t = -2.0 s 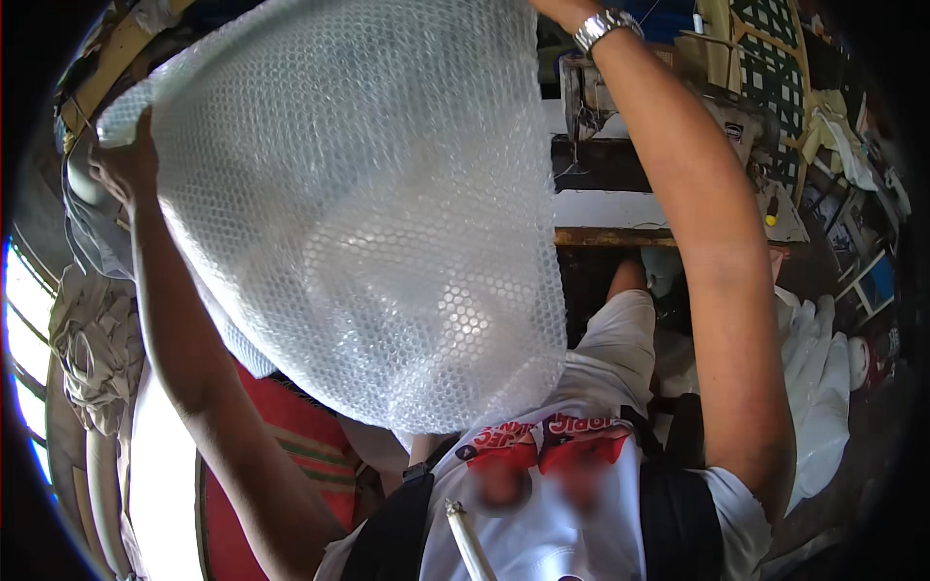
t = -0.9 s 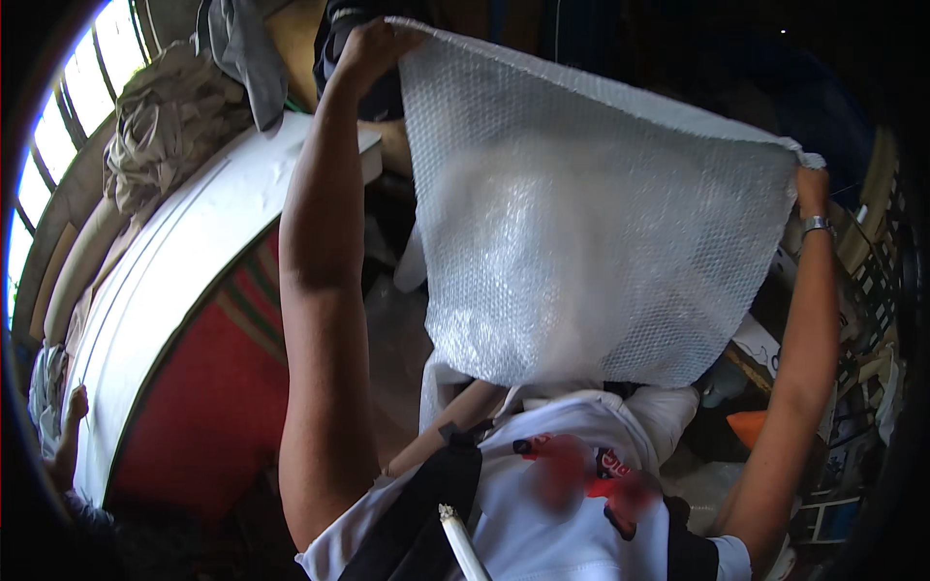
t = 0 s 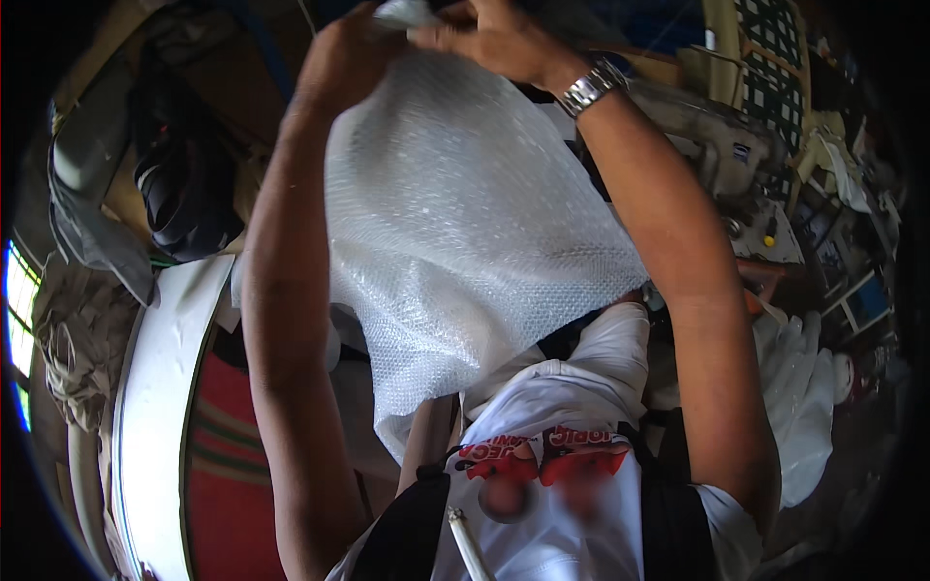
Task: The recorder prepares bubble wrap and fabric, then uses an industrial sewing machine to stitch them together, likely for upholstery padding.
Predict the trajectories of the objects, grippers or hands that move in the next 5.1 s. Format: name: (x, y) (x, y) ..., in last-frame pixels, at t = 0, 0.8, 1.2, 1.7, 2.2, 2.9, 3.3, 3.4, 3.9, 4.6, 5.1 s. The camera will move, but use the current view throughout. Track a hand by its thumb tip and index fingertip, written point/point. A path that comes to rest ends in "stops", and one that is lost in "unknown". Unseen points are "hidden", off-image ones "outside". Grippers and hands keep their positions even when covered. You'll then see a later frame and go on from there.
translucent bubble wrap sheet: (458, 225) (390, 209) (407, 204) (422, 225) (415, 232) (431, 239) (422, 238) (426, 238) (429, 231) (421, 239) (432, 212)
left hand: (393, 42)/(367, 14) (183, 138)/(177, 153) (222, 149)/(234, 143) (276, 197)/(248, 165) (230, 209)/(240, 205) (235, 207)/(223, 220) (283, 184)/(268, 178) (296, 186)/(269, 182) (279, 214)/(268, 215) (420, 176)/(408, 175) (389, 184)/(370, 172)
right hand: (417, 53)/(432, 15) (539, 91)/(531, 95) (574, 84)/(575, 88) (561, 78)/(564, 88) (557, 84)/(559, 88) (515, 134)/(520, 139) (536, 170)/(545, 177) (536, 175)/(544, 180) (530, 184)/(535, 187) (535, 179)/(539, 179) (530, 179)/(535, 178)

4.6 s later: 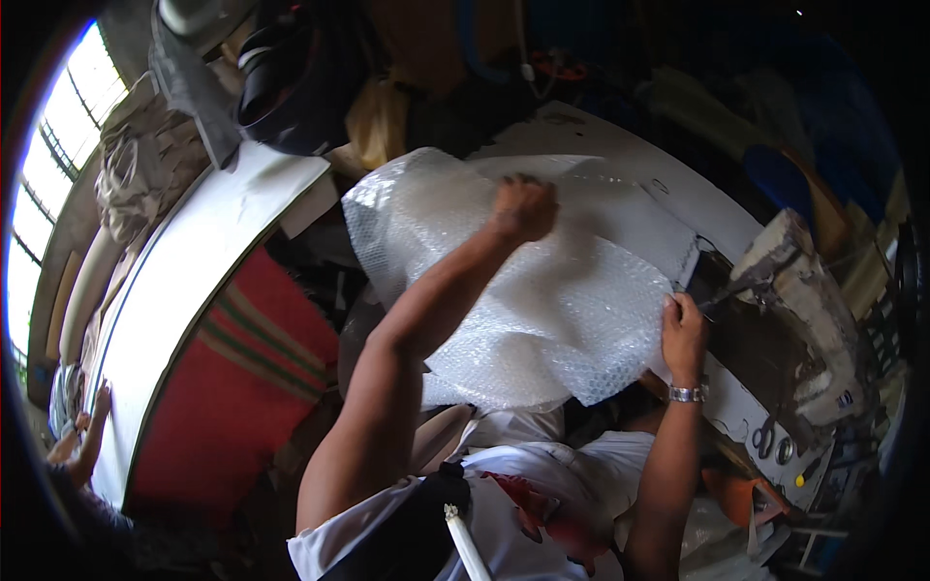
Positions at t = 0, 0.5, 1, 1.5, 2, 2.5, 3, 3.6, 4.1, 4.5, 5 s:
translucent bubble wrap sheet: (516, 283) (544, 260) (503, 251) (501, 255) (549, 262) (528, 244) (521, 260) (523, 238) (525, 217) (536, 215) (465, 238)
left hand: (554, 209)/(541, 196) (516, 191)/(501, 162) (547, 238)/(543, 211) (413, 190)/(404, 173) (445, 163)/(437, 156) (472, 91)/(470, 74) (474, 172)/(457, 170) (450, 57)/(455, 42) (498, 121)/(452, 92) (458, 145)/(442, 119) (320, 70)/(325, 62)
right hand: (669, 299)/(672, 298) (665, 300)/(670, 298) (609, 162)/(615, 125) (628, 202)/(636, 195) (518, 355)/(531, 310) (593, 256)/(600, 250) (596, 259)/(606, 249) (603, 269)/(614, 249) (500, 192)/(520, 181) (489, 207)/(502, 201) (466, 206)/(455, 189)

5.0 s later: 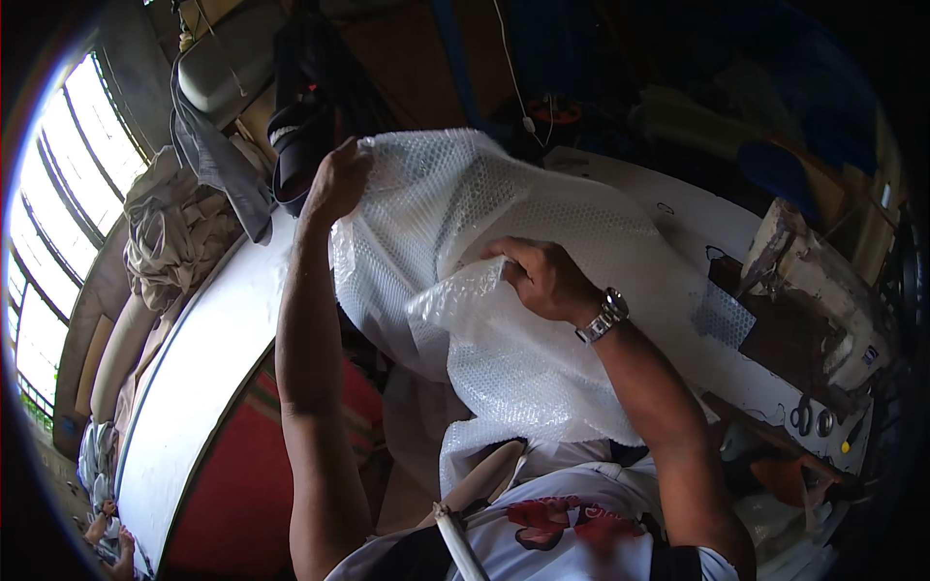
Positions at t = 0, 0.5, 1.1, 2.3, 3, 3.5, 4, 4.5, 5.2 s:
translucent bubble wrap sheet: (501, 290) (460, 350) (469, 339) (502, 421) (486, 379) (491, 348) (532, 323) (543, 383) (494, 360)
left hand: (364, 161)/(366, 154) (347, 215)/(350, 193) (205, 170)/(196, 157) (317, 216)/(307, 168) (261, 188)/(258, 179) (517, 283)/(514, 221) (546, 246)/(548, 234) (555, 298)/(553, 285) (517, 369)/(492, 354)
right hand: (500, 266)/(489, 254) (404, 220)/(427, 213) (565, 276)/(557, 252) (591, 488)/(595, 470) (631, 441)/(634, 436) (584, 294)/(598, 284) (632, 254)/(632, 240) (644, 309)/(652, 286) (564, 240)/(575, 221)

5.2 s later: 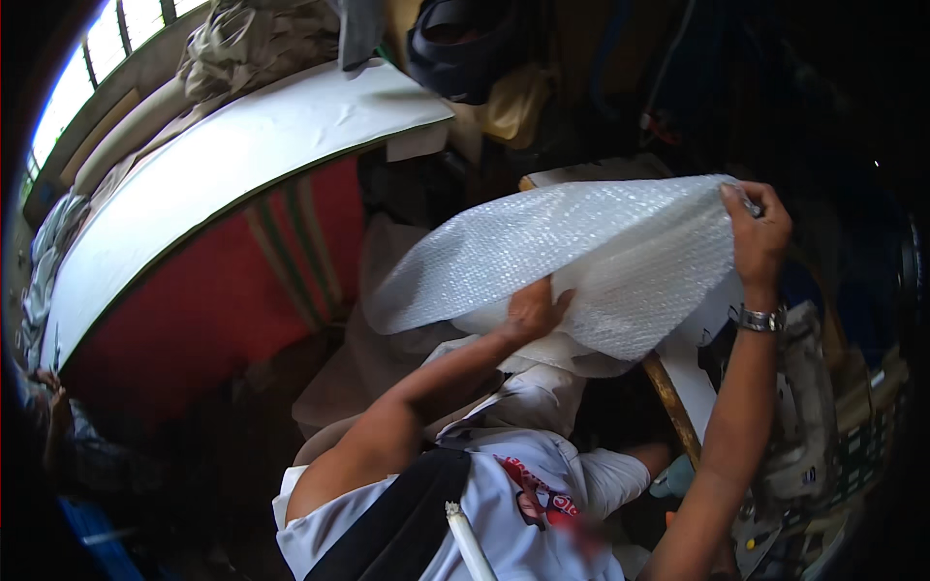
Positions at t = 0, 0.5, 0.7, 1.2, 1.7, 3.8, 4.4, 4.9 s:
translucent bubble wrap sheet: (574, 261) (567, 259) (542, 224) (514, 214) (543, 236) (624, 345) (626, 379) (613, 358)
left hand: (567, 291)/(549, 266) (496, 221)/(503, 212) (435, 124)/(412, 112) (582, 245)/(552, 200) (567, 218)/(564, 203) (667, 165)/(641, 157) (738, 349)/(706, 344) (682, 375)/(685, 350)
right hand: (721, 186)/(729, 182) (726, 166)/(732, 165) (724, 166)/(729, 168) (702, 161)/(712, 165) (705, 165)/(711, 167) (704, 491)/(728, 475) (616, 464)/(615, 460) (643, 437)/(653, 439)

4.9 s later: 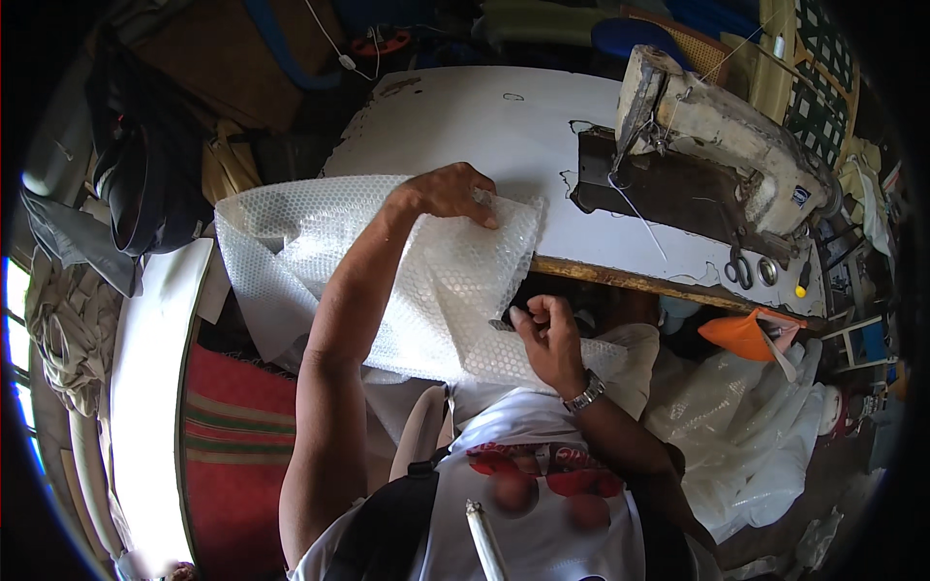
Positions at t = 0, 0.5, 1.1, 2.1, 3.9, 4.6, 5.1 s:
translucent bubble wrap sheet: (407, 283) (395, 279) (130, 385) (181, 325) (181, 293) (226, 224) (176, 302)
left hand: (495, 229)/(491, 201) (475, 202)/(472, 172) unknown
right hand: (514, 317)/(531, 308) (481, 296)/(489, 271) (302, 538)/(219, 471) (311, 452)/(296, 441) (491, 274)/(464, 250) (470, 229)/(495, 190) (266, 450)/(265, 432)

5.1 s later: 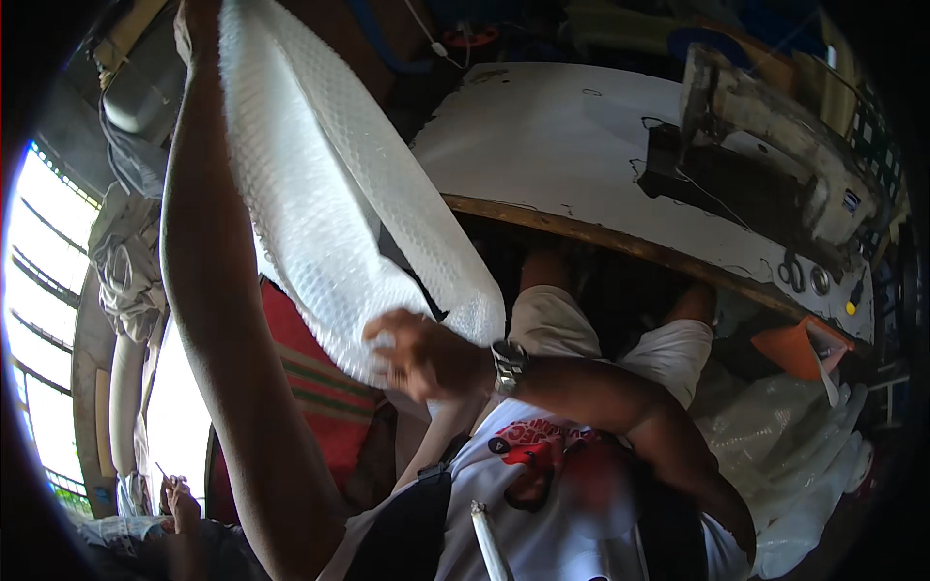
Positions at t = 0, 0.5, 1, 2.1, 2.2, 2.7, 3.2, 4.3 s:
translucent bubble wrap sheet: (341, 218) (390, 176) (391, 123) (338, 169) (331, 171) (341, 183) (274, 193) (316, 174)
left hand: outside (305, 10)/(295, 5) (392, 9)/outside (299, 106)/(308, 98) (302, 99)/(308, 84) (312, 61)/(312, 56) (194, 126)/(195, 127) (228, 101)/(229, 104)
right hand: (387, 369)/(389, 352) (557, 257)/(574, 261) (414, 3)/outside (378, 41)/(385, 38) (366, 50)/(374, 45) (343, 83)/(353, 67) (328, 151)/(324, 136) (385, 150)/(385, 115)

